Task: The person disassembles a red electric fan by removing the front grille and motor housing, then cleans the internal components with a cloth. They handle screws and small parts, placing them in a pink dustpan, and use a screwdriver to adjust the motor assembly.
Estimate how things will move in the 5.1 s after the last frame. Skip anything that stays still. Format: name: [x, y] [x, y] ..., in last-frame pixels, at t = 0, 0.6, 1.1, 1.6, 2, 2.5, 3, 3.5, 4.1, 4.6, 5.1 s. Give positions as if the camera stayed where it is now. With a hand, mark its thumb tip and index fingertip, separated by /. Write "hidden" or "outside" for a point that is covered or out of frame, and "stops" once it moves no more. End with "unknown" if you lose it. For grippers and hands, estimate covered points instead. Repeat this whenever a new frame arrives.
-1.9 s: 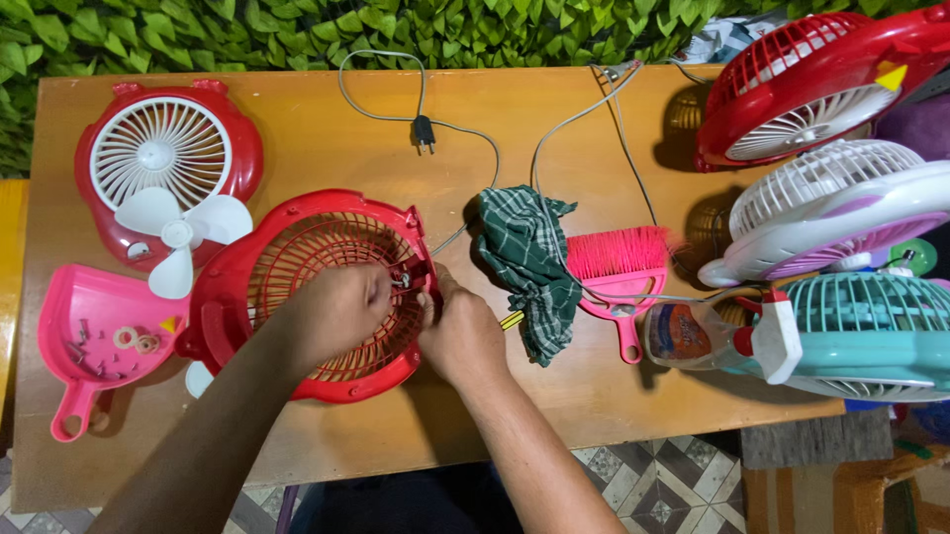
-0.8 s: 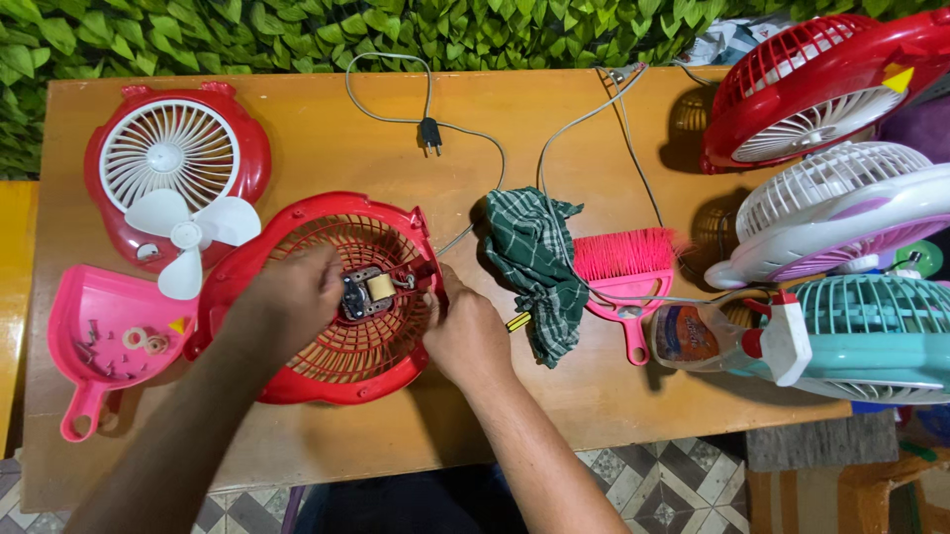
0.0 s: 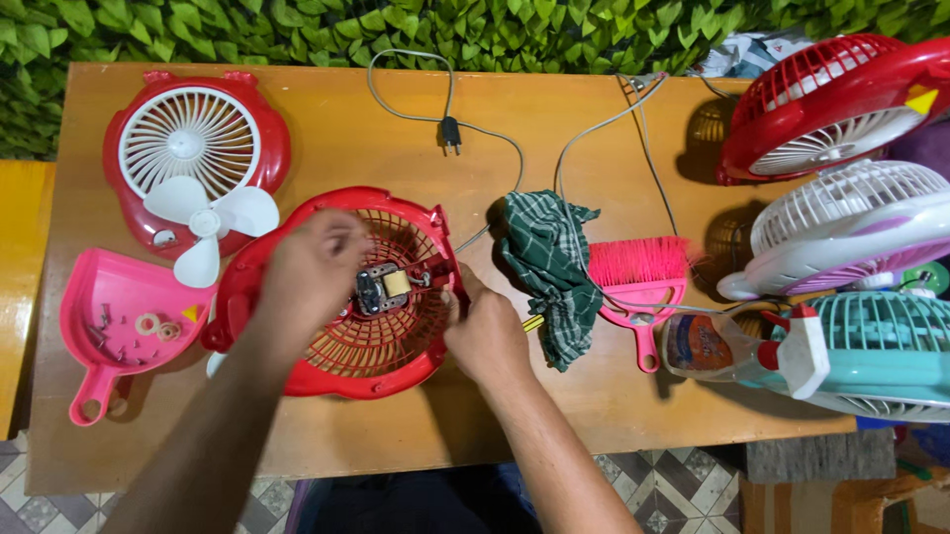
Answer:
left hand: [369, 237]/[361, 232] [316, 261]/[306, 261] [352, 355]/[349, 351] [406, 250]/[403, 242] [368, 271]/[375, 261] [271, 352]/[198, 306] [279, 347]/[253, 347] [277, 353]/[253, 352] [274, 358]/[257, 358] [273, 357]/[255, 356] [283, 357]/[261, 363]
right hand: [445, 292]/[449, 265] [443, 290]/[442, 261] [447, 295]/[448, 268] [424, 286]/[452, 244] [366, 295]/[368, 297] [378, 280]/[379, 280] [371, 293]/[374, 285] [367, 287]/[364, 278] [394, 260]/[397, 263] [347, 252]/[347, 245] [373, 298]/[365, 279]

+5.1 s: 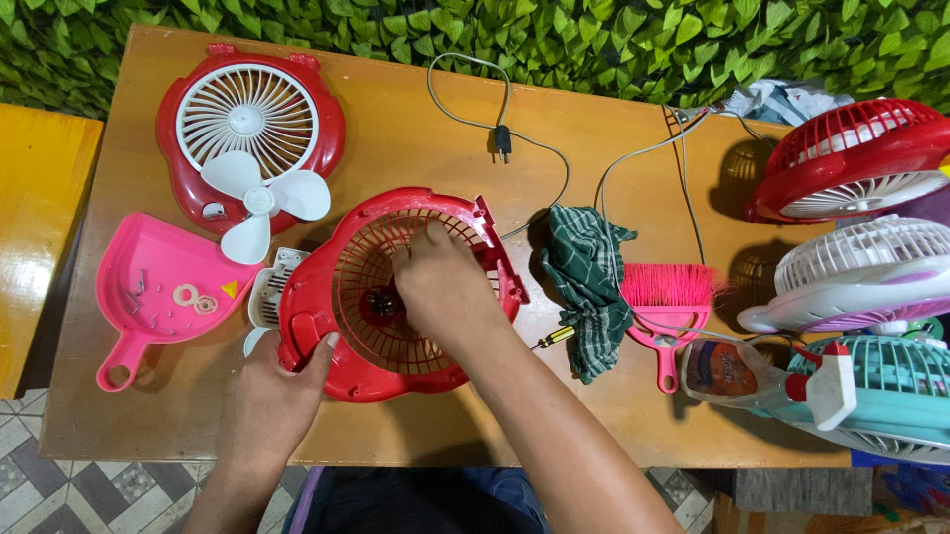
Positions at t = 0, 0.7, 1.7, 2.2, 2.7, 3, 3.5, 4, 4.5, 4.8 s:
left hand: [332, 340]/[303, 344] [328, 342]/[298, 345] [334, 339]/[302, 339] [330, 342]/[301, 351] [330, 339]/[295, 348] [329, 342]/[296, 350] [323, 328]/[233, 296] [402, 358]/[412, 356] [392, 240]/[394, 255] [449, 270]/[451, 269]
right hand: [425, 292]/[419, 272] [455, 300]/[460, 299] [482, 311]/[484, 304] [472, 245]/[471, 228] [373, 315]/[373, 313] [415, 205]/[405, 203] [464, 348]/[469, 348] [397, 445]/[390, 420] [447, 379]/[437, 364] [462, 308]/[468, 279]

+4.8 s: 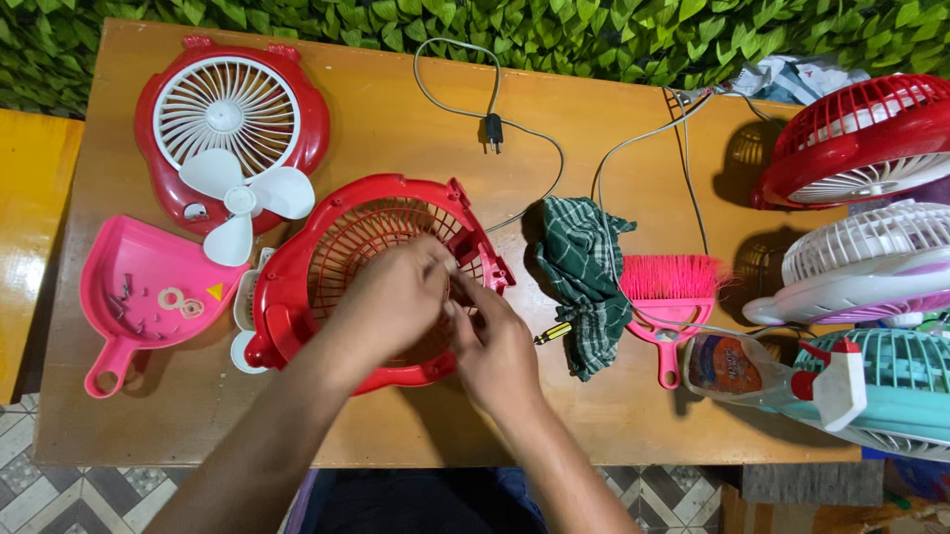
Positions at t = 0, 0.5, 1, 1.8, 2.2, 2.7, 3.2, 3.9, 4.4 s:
left hand: [438, 269]/[441, 267] [275, 325]/[274, 327] [299, 280]/[294, 264] [318, 349]/[296, 352] [297, 373]/[289, 364] [276, 436]/[262, 399] [299, 328]/[212, 287] [313, 342]/[248, 303] [311, 344]/[243, 306]
right hand: [452, 308]/[459, 278] [406, 300]/[405, 291] [386, 280]/[378, 274] [442, 200]/[429, 212] [253, 446]/[237, 422] [391, 294]/[391, 261] [409, 298]/[397, 278] [441, 320]/[439, 294] [384, 289]/[390, 273]

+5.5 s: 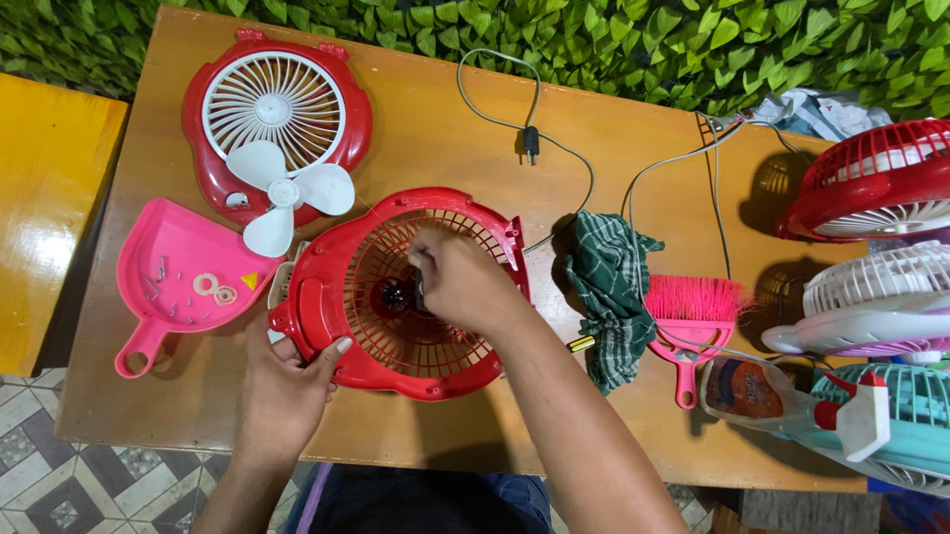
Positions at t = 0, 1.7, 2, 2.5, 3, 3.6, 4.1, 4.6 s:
red fan housing with motor: [407, 294] [410, 288] [409, 287] [411, 287] [411, 287] [412, 301] [421, 308] [426, 310]
green checked cloth: [613, 292] [613, 292] [613, 292] [613, 292] [661, 273] [527, 334] [475, 340] [399, 358]
left hand: [348, 338]/[292, 313] [436, 315]/[427, 261] [420, 315]/[403, 272] [230, 397]/[224, 361] [315, 364]/[327, 361] [356, 356]/[373, 360] [354, 361]/[369, 362] [358, 366]/[375, 363]
right hand: [427, 262]/[420, 258] [808, 65]/outside [598, 215]/[630, 185] [602, 344]/[650, 305] [663, 301]/[681, 300] [427, 371]/[448, 336] [441, 372]/[471, 334] [404, 374]/[392, 353]

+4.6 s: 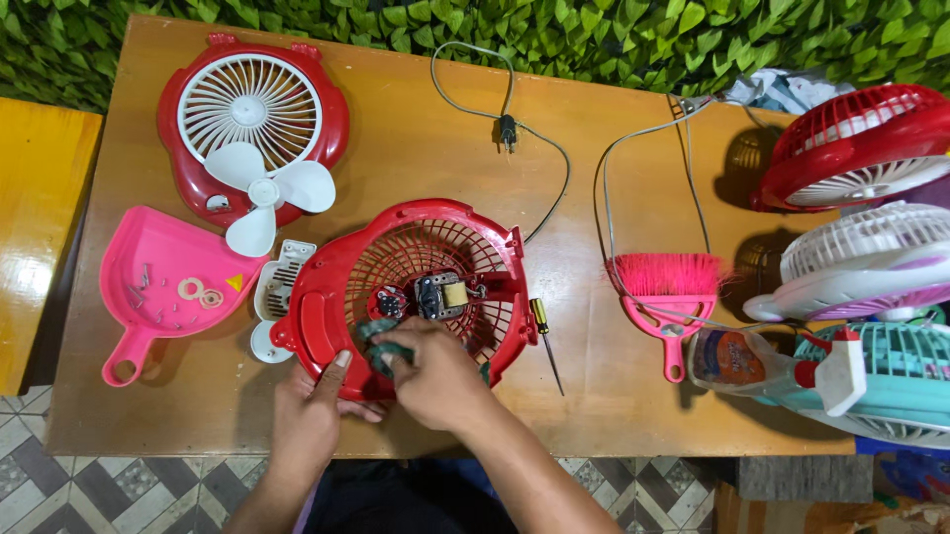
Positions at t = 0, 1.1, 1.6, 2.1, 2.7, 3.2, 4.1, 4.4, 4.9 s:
green checked cloth: [383, 344] [463, 241] [496, 255] [349, 293] [377, 402] [319, 383] [312, 303] [342, 269] [407, 224]
left hand: [344, 358]/[361, 355] [335, 359]/[352, 361] [337, 359]/[354, 359] [340, 367]/[355, 355] [329, 385]/[338, 352] [322, 390]/[332, 353] [339, 380]/[353, 357] [334, 382]/[347, 360] [337, 384]/[348, 364]
right hand: [390, 362]/[378, 343] [464, 293]/[458, 278] [461, 279]/[462, 255] [393, 307]/[391, 271] [400, 437]/[407, 405] [348, 420]/[348, 380] [352, 332]/[340, 294] [372, 295]/[365, 259] [427, 263]/[420, 230]

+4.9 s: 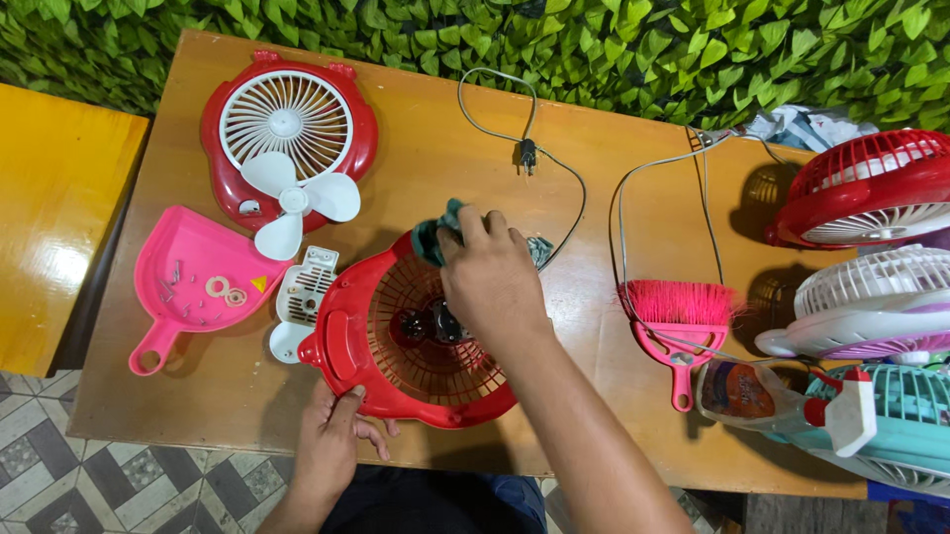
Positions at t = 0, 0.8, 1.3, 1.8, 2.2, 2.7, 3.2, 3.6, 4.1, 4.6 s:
red fan housing with motor: [427, 326] [433, 315] [428, 319] [443, 325] [446, 322] [437, 326] [449, 334] [454, 335] [460, 331] [459, 322]
green checked cloth: [444, 234] [517, 266] [530, 313] [487, 420] [488, 419] [563, 305] [500, 358] [404, 351] [450, 398] [373, 318]
left hand: [359, 385]/[369, 366] [371, 368]/[380, 360] [374, 365]/[391, 361] [385, 376]/[390, 364] [393, 379]/[402, 369] [389, 383]/[399, 379] [393, 384]/[406, 380] [392, 389]/[402, 374] [395, 386]/[405, 370] [331, 381]/[368, 354]
right hand: [453, 273]/[449, 241] [521, 292]/[528, 268] [544, 337]/[551, 323] [494, 434]/[511, 423] [494, 433]/[508, 405] [510, 334]/[509, 320] [513, 395]/[516, 367] [411, 371]/[406, 344] [464, 406]/[476, 374] [359, 388]/[359, 340]

